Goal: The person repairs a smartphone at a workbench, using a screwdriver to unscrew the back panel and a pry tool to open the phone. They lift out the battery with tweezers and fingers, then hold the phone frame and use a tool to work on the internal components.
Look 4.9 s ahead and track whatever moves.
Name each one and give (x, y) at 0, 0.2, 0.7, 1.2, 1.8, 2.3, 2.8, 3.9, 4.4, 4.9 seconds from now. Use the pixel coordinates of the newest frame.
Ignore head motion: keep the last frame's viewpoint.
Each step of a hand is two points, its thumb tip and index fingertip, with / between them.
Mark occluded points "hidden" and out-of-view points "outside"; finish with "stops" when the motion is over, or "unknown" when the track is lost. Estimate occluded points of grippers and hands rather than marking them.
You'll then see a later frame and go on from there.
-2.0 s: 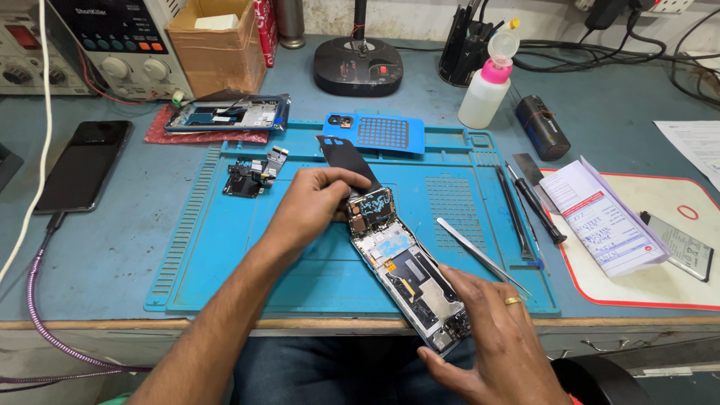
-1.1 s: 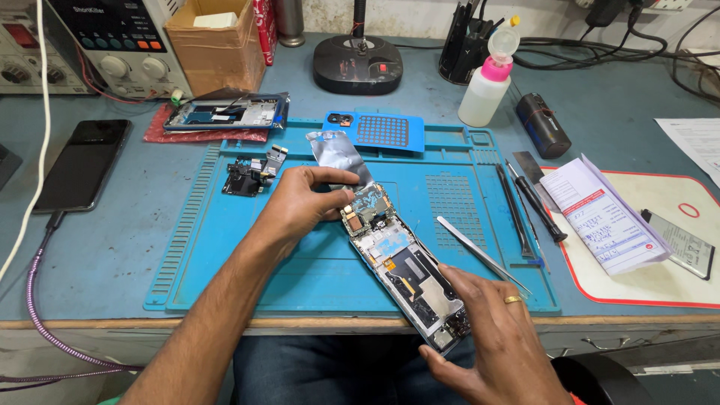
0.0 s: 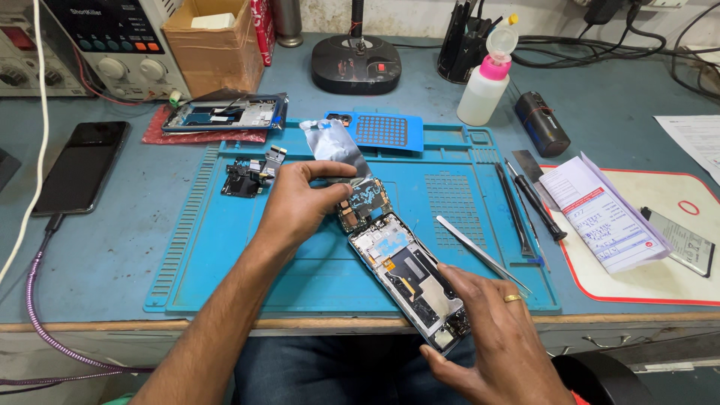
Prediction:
motherboard with black foil sheet: (354, 180) (349, 174) (341, 168) (332, 159) (322, 157) (321, 159) (327, 154) (367, 175) (367, 171) (357, 171)
left hand: (351, 190)/(357, 172) (347, 188)/(353, 169) (339, 181)/(345, 164) (330, 171)/(336, 153) (322, 170)/(325, 154) (321, 172)/(320, 150) (331, 174)/(329, 149) (371, 191)/(371, 163) (366, 189)/(365, 161) (360, 183)/(355, 158)
right hand: (431, 353)/(445, 259) (430, 353)/(443, 260) (432, 354)/(445, 264) (430, 354)/(442, 264) (457, 344)/(448, 265) (453, 333)/(448, 263) (458, 293)/(463, 240) (384, 261)/(392, 183) (407, 239)/(427, 163) (408, 238)/(403, 199)

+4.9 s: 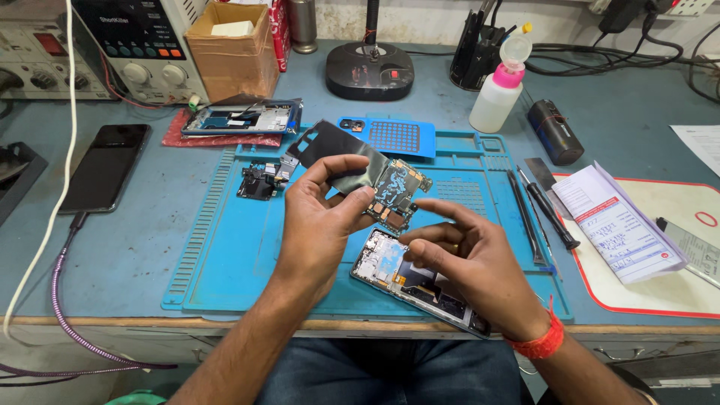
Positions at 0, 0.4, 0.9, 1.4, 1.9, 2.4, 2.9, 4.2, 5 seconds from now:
motherboard with black foil sheet: (369, 177) (371, 173) (376, 168) (390, 182) (390, 171) (387, 165) (342, 127) (364, 168) (366, 165)
metal tweezers: (483, 251) (483, 251) (483, 251) (483, 251) (483, 251) (483, 251) (483, 251) (483, 251) (508, 218)
left hand: (372, 188)/(367, 163) (377, 188)/(370, 166) (388, 198)/(367, 150) (358, 175)/(403, 191) (373, 186)/(388, 211) (372, 190)/(379, 188) (325, 157)/(321, 137) (340, 150)/(352, 145) (367, 304)/(394, 227)
right hand: (418, 243)/(414, 205) (421, 229)/(402, 221) (438, 215)/(422, 211) (448, 217)/(448, 197) (443, 225)/(443, 207) (437, 226)/(436, 209) (460, 213)/(453, 201) (461, 263)/(457, 230) (496, 234)/(504, 212)

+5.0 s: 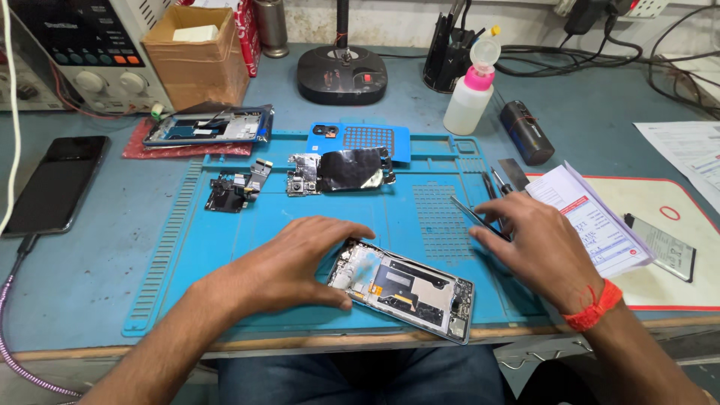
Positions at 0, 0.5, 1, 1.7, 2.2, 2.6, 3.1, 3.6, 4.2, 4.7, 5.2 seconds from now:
opened phone frame: (403, 290) (388, 299) (380, 264) (381, 273) (469, 306) (507, 319) (504, 316) (506, 304) (419, 227) (317, 202) (306, 197)
thin SIM ejector pin: hidden hidden hidden hidden (614, 345) (599, 367) (605, 362) (599, 355) hidden hidden hidden
small circuit board with thin wire: (462, 304) (452, 295) (432, 290) (420, 324) (519, 332) (569, 350) (571, 349) (587, 341) (476, 293) (379, 259) (365, 255)
left hand: (348, 313)/(373, 233) (339, 336)/(354, 253) (343, 273)/(330, 209) (313, 200)/(354, 187) (385, 246)/(419, 240) (421, 254)/(441, 251) (421, 258)/(438, 249) (414, 260)/(424, 237) (318, 181)/(342, 106) (222, 164)/(251, 88) (220, 165)/(247, 82)
right hand: (475, 235)/(481, 213) (482, 229)/(484, 197) (495, 234)/(498, 215) (611, 338)/(627, 326) (643, 361)/(630, 350) (628, 378)/(633, 375) (634, 373)/(639, 370) (663, 366)/(661, 358) (568, 326)/(550, 313) (405, 260)/(402, 252) (394, 247)/(397, 243)

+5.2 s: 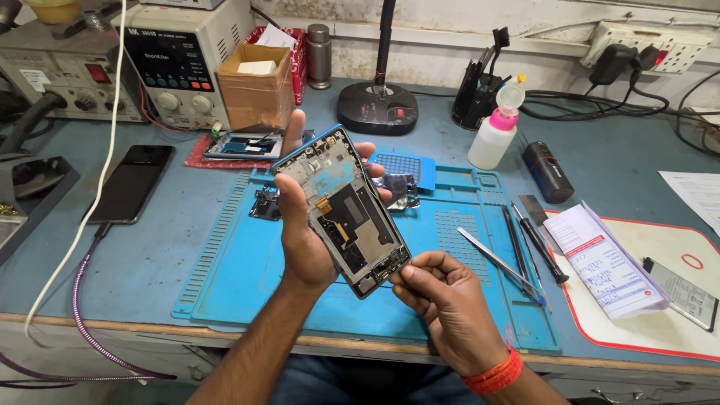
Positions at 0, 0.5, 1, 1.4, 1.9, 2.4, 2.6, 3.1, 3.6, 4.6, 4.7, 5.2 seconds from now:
opened phone frame: (341, 210) (330, 206) (245, 181) (276, 194) (345, 221) (352, 228) (353, 229) (357, 227) (366, 232) (367, 231) stops
metal tweezers: (501, 264) (501, 264) (501, 264) (501, 264) (501, 264) (501, 264) (501, 264) (501, 264) (488, 248) (469, 224) (460, 229) (436, 209)
small SIM tray: (399, 275) (397, 266) (352, 216) hidden hidden hidden hidden hidden (308, 211) stops
small circuit board with thin wire: (388, 266) (379, 255) (306, 207) (328, 225) (371, 274) (368, 282) (368, 283) (369, 279) (376, 277) (380, 276) stops
left hand: (271, 177)/(298, 110) (250, 168)/(277, 112) (140, 161)/(166, 108) (182, 164)/(211, 120) (291, 156)/(327, 129) (309, 160)/(344, 133) (316, 163)/(349, 136) (328, 168)/(350, 135) (352, 181)/(363, 138) (344, 182)/(358, 139) (347, 183)/(356, 139) (355, 189)/(357, 141)
right hand: (412, 269)/(415, 266) (411, 271)/(405, 261) (359, 215)/(351, 210) (336, 201)/(331, 192) (383, 293)/(369, 264) (381, 296)/(373, 276) (379, 301)/(378, 278) (375, 283)/(390, 269) (453, 235)/(466, 221) (461, 231)/(464, 208) (444, 245)/(444, 230) (407, 213)/(414, 200)

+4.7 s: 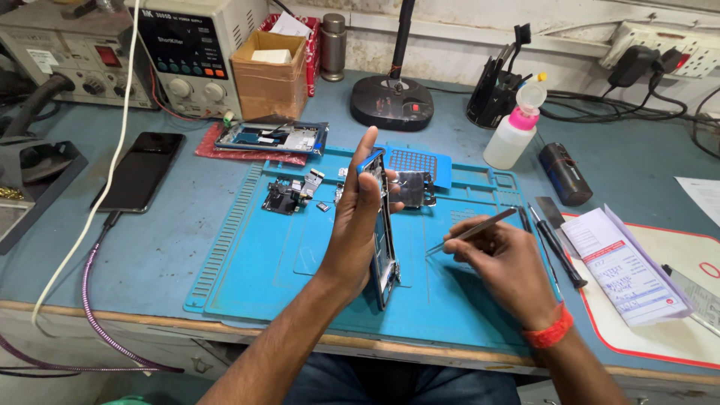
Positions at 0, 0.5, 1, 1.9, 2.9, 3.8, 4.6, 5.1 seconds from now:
metal tweezers: (475, 230) (456, 208) (457, 204) (461, 195) (461, 191) (500, 196) (427, 183) (436, 211)
left hand: (364, 178)/(372, 134) (372, 185)/(372, 136) (374, 187)/(373, 135) (375, 185)/(378, 135) (392, 195)/(371, 134) (393, 211)/(381, 151) (405, 217)/(396, 148) (402, 217)/(393, 149)
right hand: (455, 244)/(456, 229) (422, 211)/(428, 198) (424, 206)/(433, 193) (434, 197)/(439, 188) (437, 196)/(437, 193) (471, 199)/(456, 193) (405, 202)/(406, 204) (409, 232)/(413, 214)

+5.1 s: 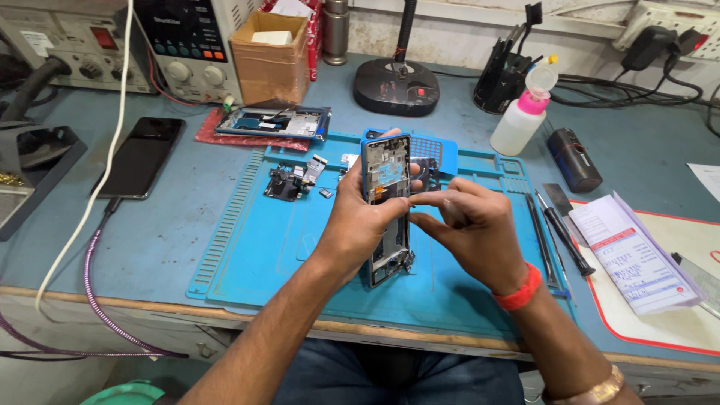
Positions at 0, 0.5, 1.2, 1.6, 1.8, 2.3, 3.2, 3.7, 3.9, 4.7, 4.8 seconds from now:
opened phone frame: (387, 215) (378, 210) (363, 200) (365, 201) (365, 204) (364, 205) (385, 218) (391, 217) (390, 218) (387, 216) (380, 210)
metal tweezers: (442, 198) (501, 275) (601, 231) (569, 263) (560, 263) (559, 263) (497, 199) (486, 198) stops
thin black antenna cable: (411, 231) (433, 251) (502, 300) (541, 327) (538, 330) (536, 324) hidden hidden hidden hidden hidden
small circuit board with thin wire: (406, 260) (407, 256) (395, 250) (401, 250) (399, 252) (399, 253) (395, 270) stops
left hand: (406, 204)/(398, 135) (394, 197)/(377, 132) (381, 191)/(362, 125) (385, 190)/(367, 122) (383, 192)/(364, 124) (385, 192)/(366, 125) (361, 163)/(401, 131) (375, 165)/(408, 130) (374, 166)/(409, 130) (370, 164)/(402, 127) (359, 154)/(390, 116)
right hand: (413, 220)/(418, 202) (451, 265)/(450, 254) (551, 267)/(551, 263) (543, 306)/(541, 297) (533, 304)/(533, 294) (528, 302)/(531, 281) (501, 185)/(461, 209) (463, 205)/(460, 192) (459, 203)/(458, 188) (460, 201)/(456, 200) (466, 202)/(462, 203)

